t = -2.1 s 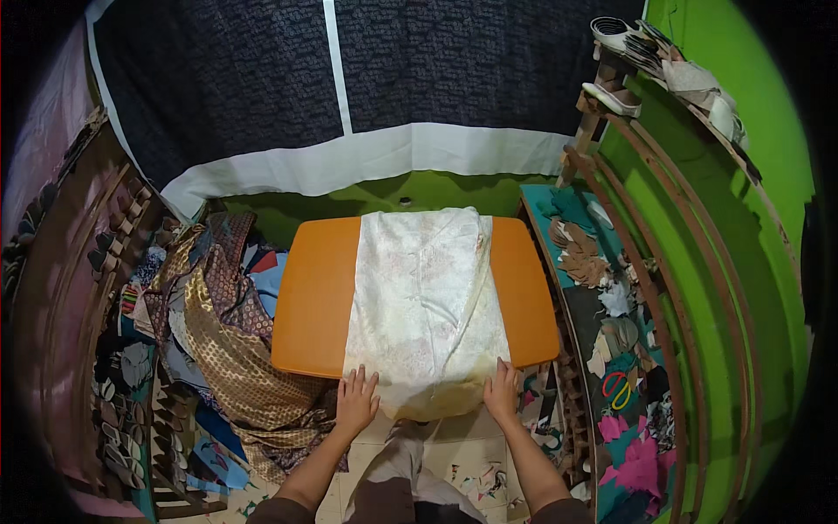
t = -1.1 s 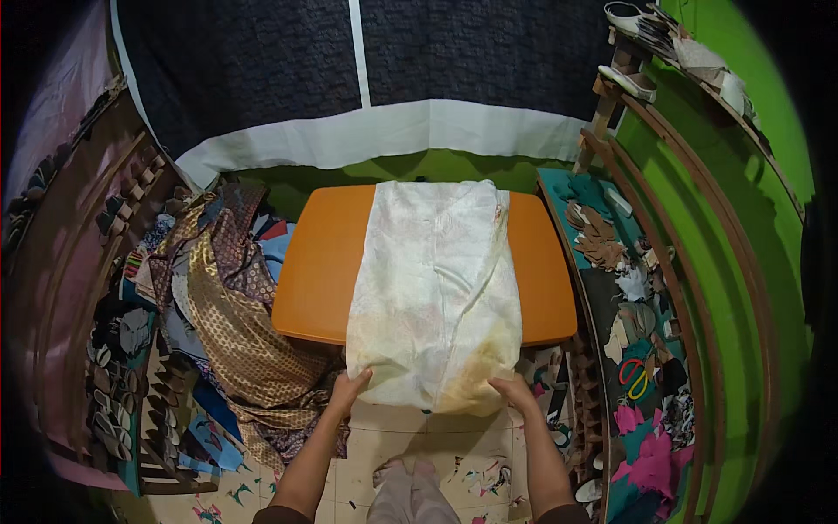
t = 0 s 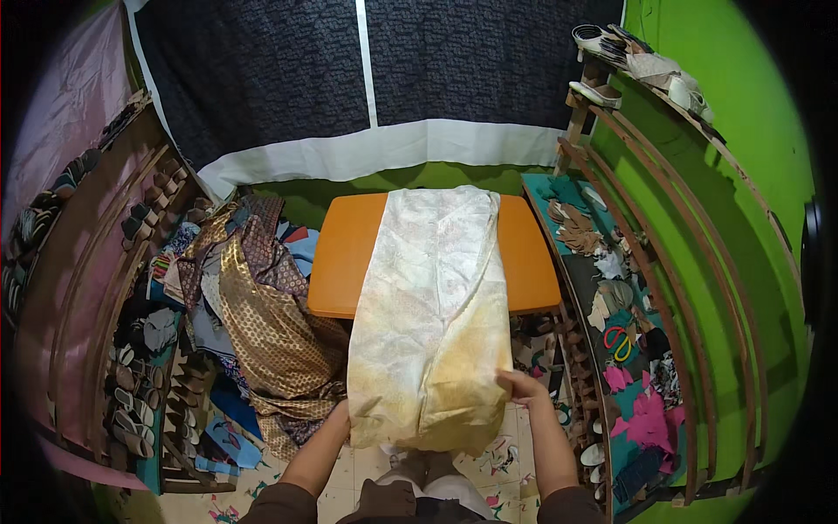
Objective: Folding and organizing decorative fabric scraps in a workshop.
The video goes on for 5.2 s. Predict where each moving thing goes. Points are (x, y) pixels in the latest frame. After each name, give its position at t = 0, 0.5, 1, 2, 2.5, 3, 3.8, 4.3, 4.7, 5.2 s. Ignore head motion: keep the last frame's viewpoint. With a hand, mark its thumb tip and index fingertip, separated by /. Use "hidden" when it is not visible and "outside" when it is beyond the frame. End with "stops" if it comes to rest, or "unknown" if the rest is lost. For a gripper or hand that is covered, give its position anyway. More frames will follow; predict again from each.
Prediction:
white and yellow floral fabric: (433, 318) (433, 313) (435, 279) (445, 238) (443, 241) (444, 251) (446, 252) (440, 233) stops
right hand: (495, 373)/(488, 378) (537, 348)/(521, 324) (527, 255)/(525, 253) (460, 217)/(463, 204) (468, 249)/(463, 237) (500, 295)/(514, 283) (516, 269)/(512, 267) (500, 218)/(496, 219) (499, 207)/(507, 210) (465, 230)/(467, 216)

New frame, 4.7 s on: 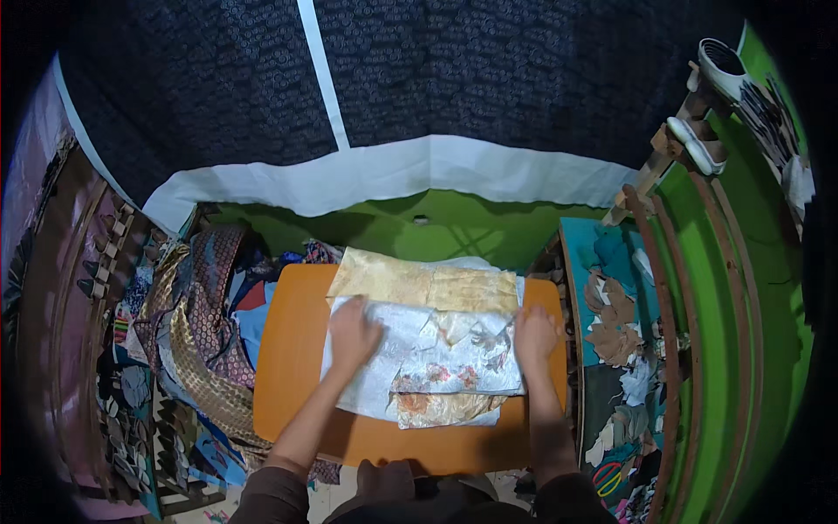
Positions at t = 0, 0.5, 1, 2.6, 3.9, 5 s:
white and yellow floral fabric: (426, 338) (427, 338) (423, 333) (394, 421) (398, 391) (405, 396)
left hand: (381, 322)/(365, 300) (373, 356)/(363, 328) (377, 399)/(388, 364) (336, 390)/(345, 372) (355, 371)/(343, 346) (336, 345)/(342, 336)
right hand: (514, 314)/(526, 315) (458, 341)/(465, 318) (460, 412)/(442, 378) (471, 406)/(480, 402) (448, 379)/(470, 356) (336, 346)/(358, 334)

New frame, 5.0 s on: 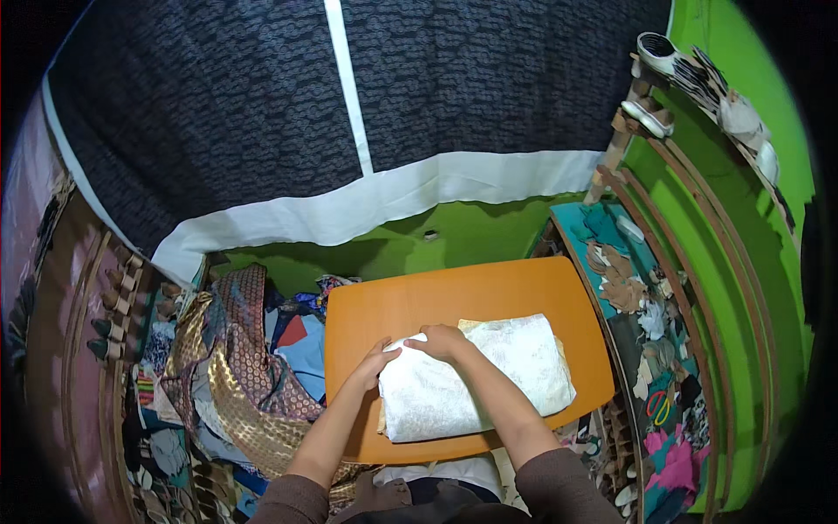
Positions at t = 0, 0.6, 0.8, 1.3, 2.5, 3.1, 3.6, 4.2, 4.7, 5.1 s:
white and yellow floral fabric: (474, 376) (470, 378) (469, 380) (476, 358) (496, 362) (507, 400) (585, 458) (707, 514) hidden hidden
left hand: (398, 348)/(397, 343) (424, 331)/(415, 309) (456, 347)/(448, 332) (443, 336)/(427, 338) (481, 344)/(476, 354) (497, 372)/(492, 380) (598, 434)/(587, 434) unknown
right hand: (406, 344)/(417, 332) (482, 356)/(495, 333) (506, 372)/(513, 351) (522, 321)/(536, 300) (539, 359)/(524, 363) (557, 407)/(538, 405) (625, 487)/(613, 475) unknown

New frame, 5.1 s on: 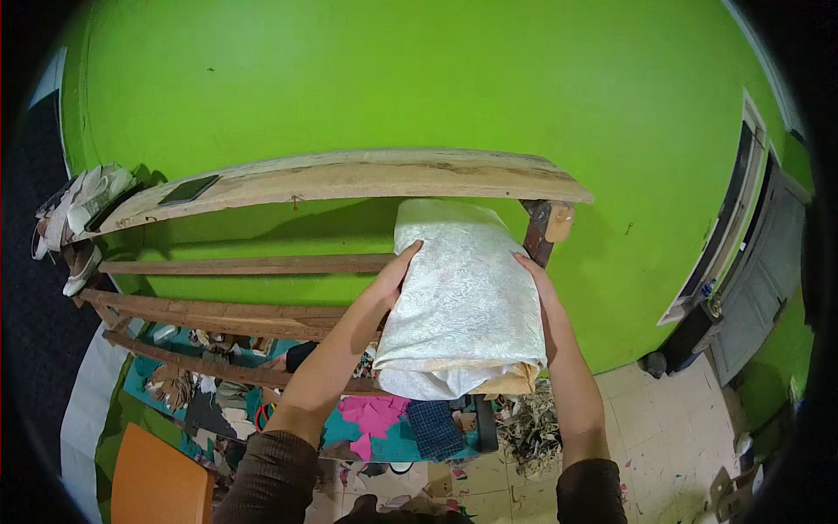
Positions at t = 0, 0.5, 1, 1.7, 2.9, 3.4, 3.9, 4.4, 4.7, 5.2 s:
left hand: (423, 240)/(441, 251) (452, 259)/(429, 232) (465, 296)/(457, 268) (349, 492)/(330, 475) unknown
right hand: (519, 252)/(503, 257) (498, 262)/(507, 246) (485, 290)/(493, 266) (367, 464)/(362, 434) unknown

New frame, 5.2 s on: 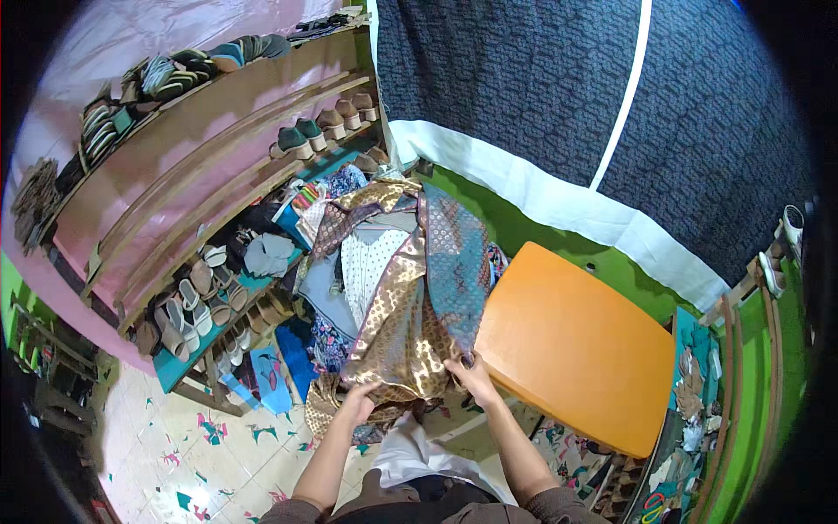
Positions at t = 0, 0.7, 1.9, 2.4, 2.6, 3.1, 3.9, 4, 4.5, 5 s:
gold and purple brocade fabric: (412, 301) (398, 333) (532, 469) (517, 473) (502, 471) (520, 481) (518, 463) (518, 461) (527, 461) (533, 463)
left hand: (375, 382)/(384, 381) (344, 456)/(347, 450) outside/(626, 517) (524, 498)/(522, 482) (570, 514)/(568, 505) outside/(548, 519) (567, 466)/(592, 453) (593, 487)/(622, 479) (536, 519)/(530, 499) outside/(558, 520)
right hand: (451, 361)/(467, 347) (413, 477)/(413, 471) (658, 514)/(665, 502) (698, 502)/(707, 490) (626, 522)/(643, 502) (664, 505)/(670, 496) (689, 512)/(690, 506) (654, 521)/(666, 501) (657, 522)/(662, 510) (675, 486)/(672, 478)

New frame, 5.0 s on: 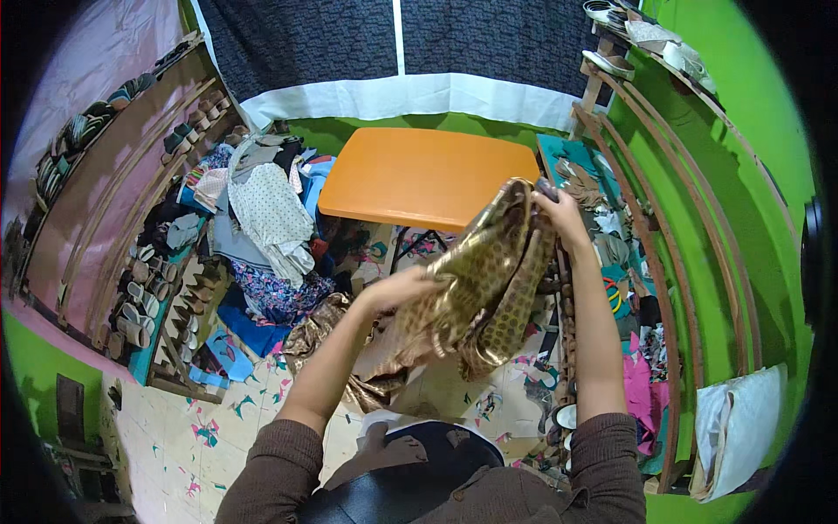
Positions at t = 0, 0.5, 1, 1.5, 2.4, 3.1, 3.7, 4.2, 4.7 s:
gold and purple brocade fabric: (452, 299) (438, 250) (423, 248) (433, 310) (413, 241) (411, 220) (413, 200) (407, 214) (428, 218)
left hand: (443, 279)/(441, 282) (446, 106)/(454, 116) (418, 88)/(424, 96) (467, 254)/(448, 205) (401, 126)/(386, 130) (423, 148)/(424, 136) (415, 135)/(422, 128) (423, 139)/(430, 129) (408, 224)/(402, 215)
right hand: (536, 195)/(534, 196) (508, 225)/(505, 214) (498, 280)/(491, 272) (486, 223)/(473, 214) (480, 268)/(468, 269) (483, 134)/(484, 136) (459, 147)/(461, 146) (431, 162)/(446, 146) (466, 160)/(466, 161)

